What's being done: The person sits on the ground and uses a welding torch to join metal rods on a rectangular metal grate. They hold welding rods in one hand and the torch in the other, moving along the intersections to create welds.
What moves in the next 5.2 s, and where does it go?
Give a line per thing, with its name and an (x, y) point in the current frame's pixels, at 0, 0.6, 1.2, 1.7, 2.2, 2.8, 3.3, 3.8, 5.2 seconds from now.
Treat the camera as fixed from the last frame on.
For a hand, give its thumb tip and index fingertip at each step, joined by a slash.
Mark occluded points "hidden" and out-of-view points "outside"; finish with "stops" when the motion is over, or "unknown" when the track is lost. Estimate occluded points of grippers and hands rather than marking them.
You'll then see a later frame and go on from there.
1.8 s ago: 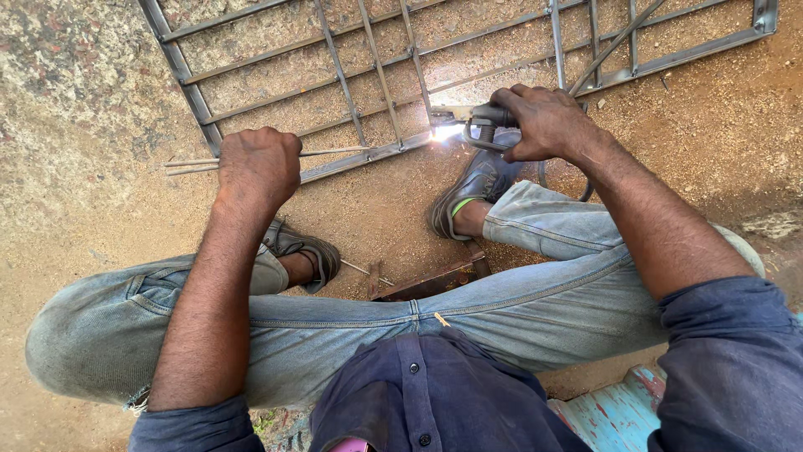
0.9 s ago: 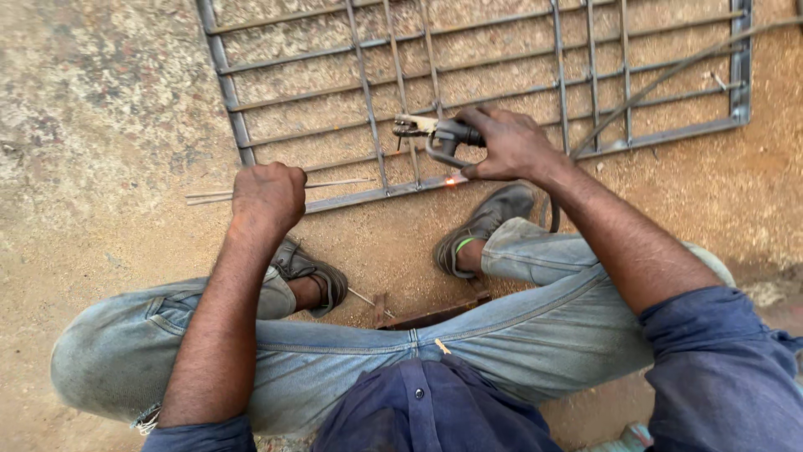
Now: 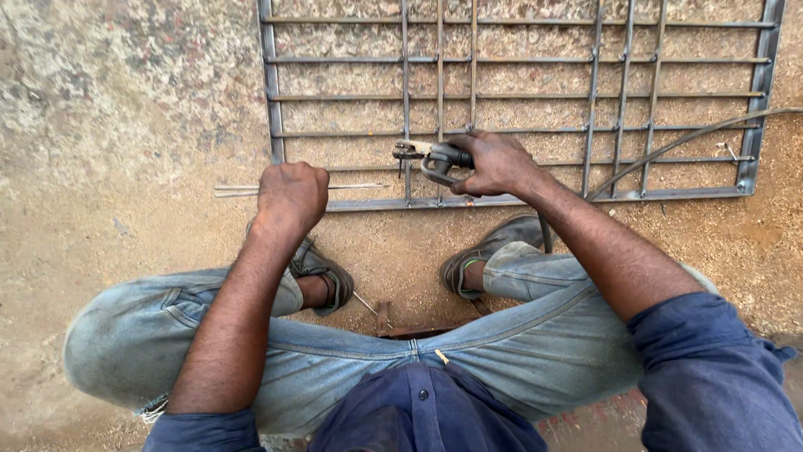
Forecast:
welding torch (electrode holder) with cable: (439, 156) (439, 177) (437, 181) (435, 182) (438, 183) (439, 187) (446, 191) (447, 192) (446, 181)
left hand: (312, 183)/(308, 189) (314, 200)/(307, 192) (315, 200)/(309, 194) (311, 200)/(304, 195) (310, 198)/(303, 193) (310, 191)/(300, 197) (309, 191)/(300, 197) (313, 188)/(307, 193) (307, 191)/(296, 195)
right hand: (456, 191)/(453, 138) (459, 209)/(450, 165) (460, 214)/(447, 169) (453, 214)/(448, 171) (459, 216)/(449, 170) (470, 223)/(451, 172) (476, 228)/(460, 178) (478, 227)/(457, 178) (465, 215)/(459, 170)

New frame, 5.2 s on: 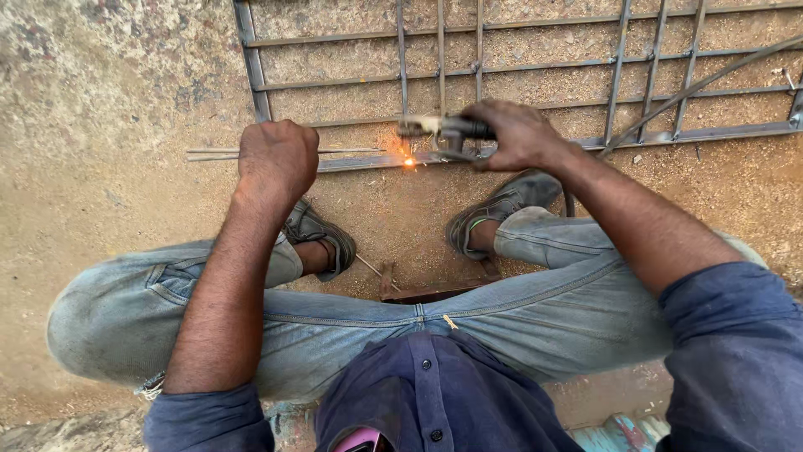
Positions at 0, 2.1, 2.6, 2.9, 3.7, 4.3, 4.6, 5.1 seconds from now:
welding torch (electrode holder) with cable: (452, 129) outside (708, 195) (685, 202) (618, 201) (610, 195) stops
bunch of thin welding rods: (282, 152) outside (633, 71) (625, 86) (645, 91) (587, 73) (613, 75) (624, 74)
left hand: (300, 149)/(289, 154) outside (570, 85)/(570, 78) (577, 97)/(584, 86) (586, 109)/(592, 98) (570, 97)/(568, 90) (568, 96)/(570, 85) (575, 94)/(577, 85)
right hand: (473, 167)/(466, 115) outside (659, 223)/(723, 205) (636, 222)/(713, 204) (572, 210)/(627, 215) (567, 203)/(622, 211) (569, 200)/(622, 209) (566, 196)/(621, 204)

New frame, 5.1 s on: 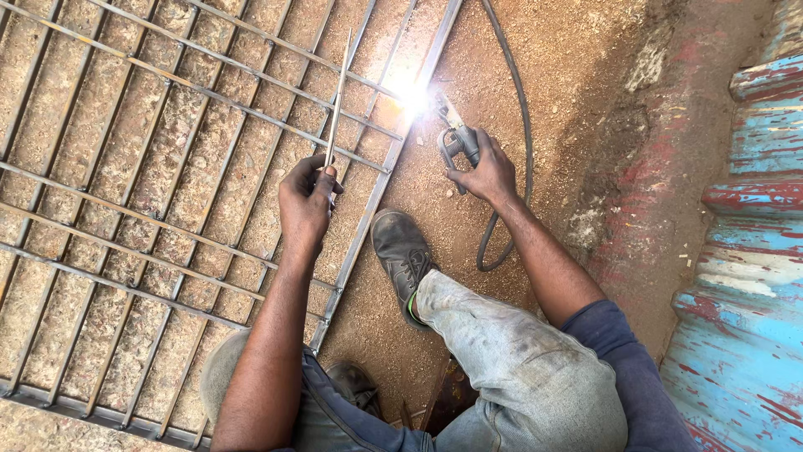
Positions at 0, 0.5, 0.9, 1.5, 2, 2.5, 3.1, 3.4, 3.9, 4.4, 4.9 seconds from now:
welding torch (electrode holder) with cable: (462, 134) (461, 135) (461, 135) (460, 135) (460, 137) (459, 136) (459, 135) (463, 131) (466, 150) (455, 164) (453, 164)
bunch of thin welding rods: (335, 122) (334, 123) (334, 123) (333, 123) (333, 122) (333, 123) (333, 124) (328, 120) (285, 150) (292, 143) (293, 143)
left hand: (330, 171)/(328, 161) (331, 173)/(327, 160) (332, 171)/(328, 160) (331, 171)/(328, 160) (330, 170)/(327, 159) (332, 168)/(328, 157) (332, 172)/(328, 158) (325, 171)/(325, 163) (308, 170)/(300, 166) (309, 170)/(304, 155) (310, 170)/(305, 155)
right hand: (447, 175)/(482, 125) (446, 175)/(482, 123) (446, 176)/(480, 124) (446, 176)/(480, 125) (446, 176)/(479, 124) (446, 176)/(478, 124) (446, 173)/(470, 128) (445, 170)/(479, 120) (454, 192)/(486, 142) (449, 204)/(473, 154) (448, 206)/(471, 154)

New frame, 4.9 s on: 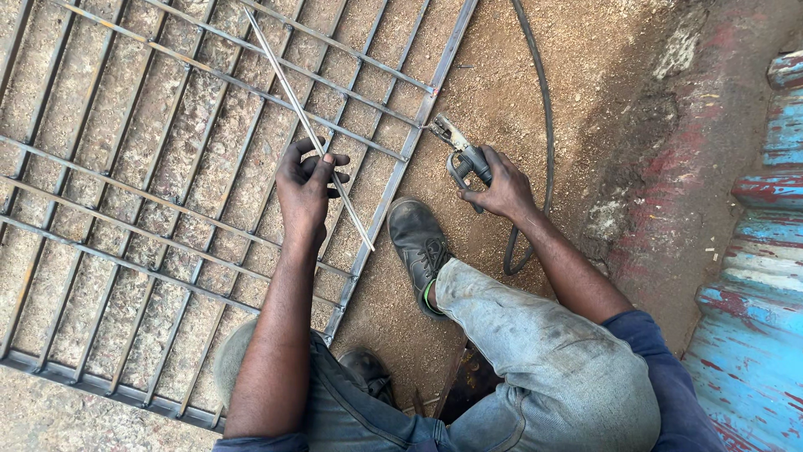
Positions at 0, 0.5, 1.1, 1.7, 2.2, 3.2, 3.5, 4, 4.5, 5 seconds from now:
welding torch (electrode holder) with cable: (469, 154) (469, 154) (470, 153) (469, 152) (468, 150) (467, 151) (467, 151) (471, 151) (464, 180) (463, 181)
right hand: (463, 197)/(488, 144) (463, 196)/(486, 144) (464, 196)/(486, 142) (462, 194)/(484, 141) (461, 192)/(485, 140) (461, 192)/(485, 139) (462, 193)/(482, 142) (464, 195)/(481, 144) (462, 222)/(479, 165) (463, 224)/(477, 167)

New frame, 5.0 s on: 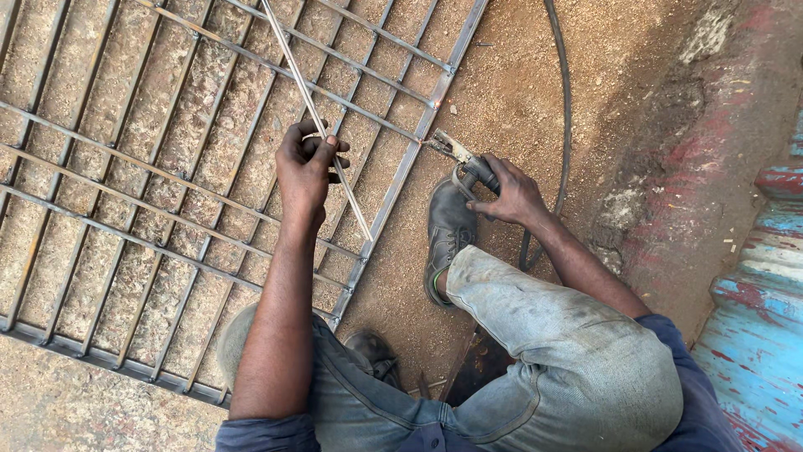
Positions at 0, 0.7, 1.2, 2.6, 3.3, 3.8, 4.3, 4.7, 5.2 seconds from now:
welding torch (electrode holder) with cable: (473, 166) (471, 164) (472, 164) (471, 160) (472, 162) (472, 155) (467, 142) stops
right hand: (471, 209)/(488, 152) (469, 206)/(486, 153) (467, 207)/(486, 152) (466, 202)/(487, 147) (466, 203)/(486, 149) (466, 199)/(485, 139) (474, 187)/(485, 134) (463, 186)/(474, 131) (469, 178)/(453, 136)

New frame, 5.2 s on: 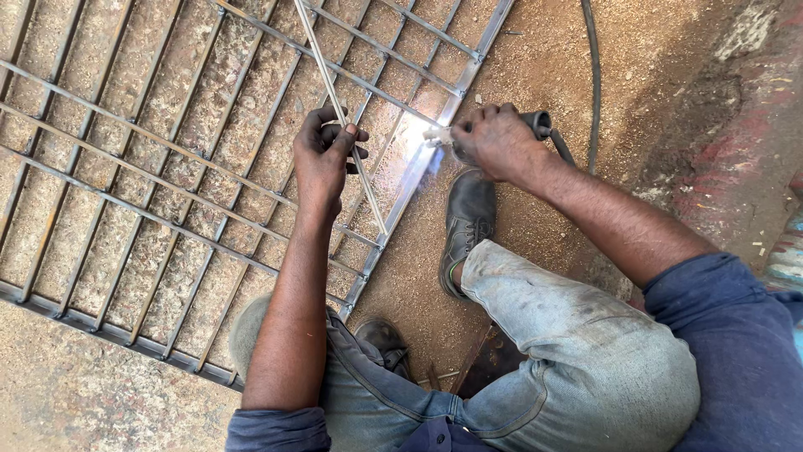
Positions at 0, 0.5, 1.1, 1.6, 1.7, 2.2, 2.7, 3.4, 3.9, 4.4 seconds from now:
welding torch (electrode holder) with cable: (483, 133) (490, 117) (479, 128) (474, 127) (474, 127) (474, 127) (477, 123) (477, 126) (475, 131) (580, 78)
right hand: (487, 171)/(474, 127) (501, 144)/(492, 110) (479, 160)/(473, 113) (485, 166)/(467, 114) (484, 164)/(467, 113) (489, 160)/(469, 116) (486, 157)/(479, 106) (491, 161)/(479, 112) (494, 165)/(471, 120) (572, 93)/(586, 55)

